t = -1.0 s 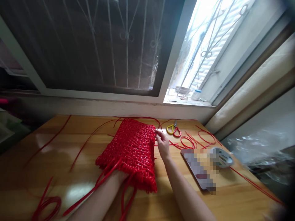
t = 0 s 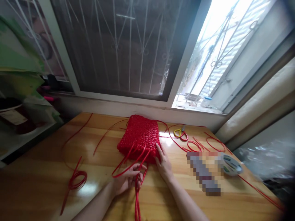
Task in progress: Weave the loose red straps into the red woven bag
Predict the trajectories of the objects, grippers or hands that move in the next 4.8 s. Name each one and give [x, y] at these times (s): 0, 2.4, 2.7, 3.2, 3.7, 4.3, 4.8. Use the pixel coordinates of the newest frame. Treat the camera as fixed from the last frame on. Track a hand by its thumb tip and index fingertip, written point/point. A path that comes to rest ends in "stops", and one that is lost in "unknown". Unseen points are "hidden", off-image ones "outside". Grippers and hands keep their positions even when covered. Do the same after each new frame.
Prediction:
red woven bag with strap handles: [140, 138] [136, 141] [136, 136] [131, 134] [142, 133] [138, 136] [138, 136]
left hand: [138, 174]/[145, 169] outside [144, 195]/[139, 207] [157, 198]/outside [155, 207]/[149, 212] [129, 219]/[139, 192] [124, 149]/[128, 149]
right hand: [157, 156]/[158, 144] [151, 154]/[147, 159] [152, 143]/[148, 149] [143, 139]/[134, 143] [149, 137]/[145, 136] [151, 140]/[146, 145] [150, 171]/[151, 168]

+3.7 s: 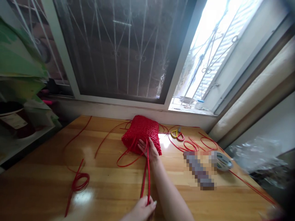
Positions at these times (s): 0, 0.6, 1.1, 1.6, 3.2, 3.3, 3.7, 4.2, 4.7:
left hand: [157, 202]/[151, 208] [134, 212]/[142, 189] [126, 150]/[130, 150] [131, 155]/[132, 151] outside/[143, 220] unknown
right hand: [149, 138]/[144, 138] [150, 141]/[146, 145] [150, 170]/[151, 167] [136, 185]/[130, 177] [141, 137]/[139, 140] [141, 137]/[139, 140] [139, 135]/[137, 136] [139, 135]/[139, 136] [138, 136]/[133, 139]

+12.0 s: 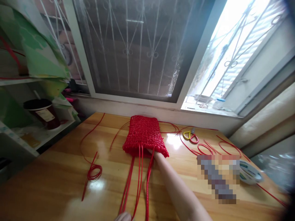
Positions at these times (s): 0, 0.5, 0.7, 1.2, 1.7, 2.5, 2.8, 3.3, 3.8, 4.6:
long loose red strap: [180, 134] [180, 134] [180, 134] [180, 134] [180, 134] [180, 134] [176, 138] [171, 137] stops

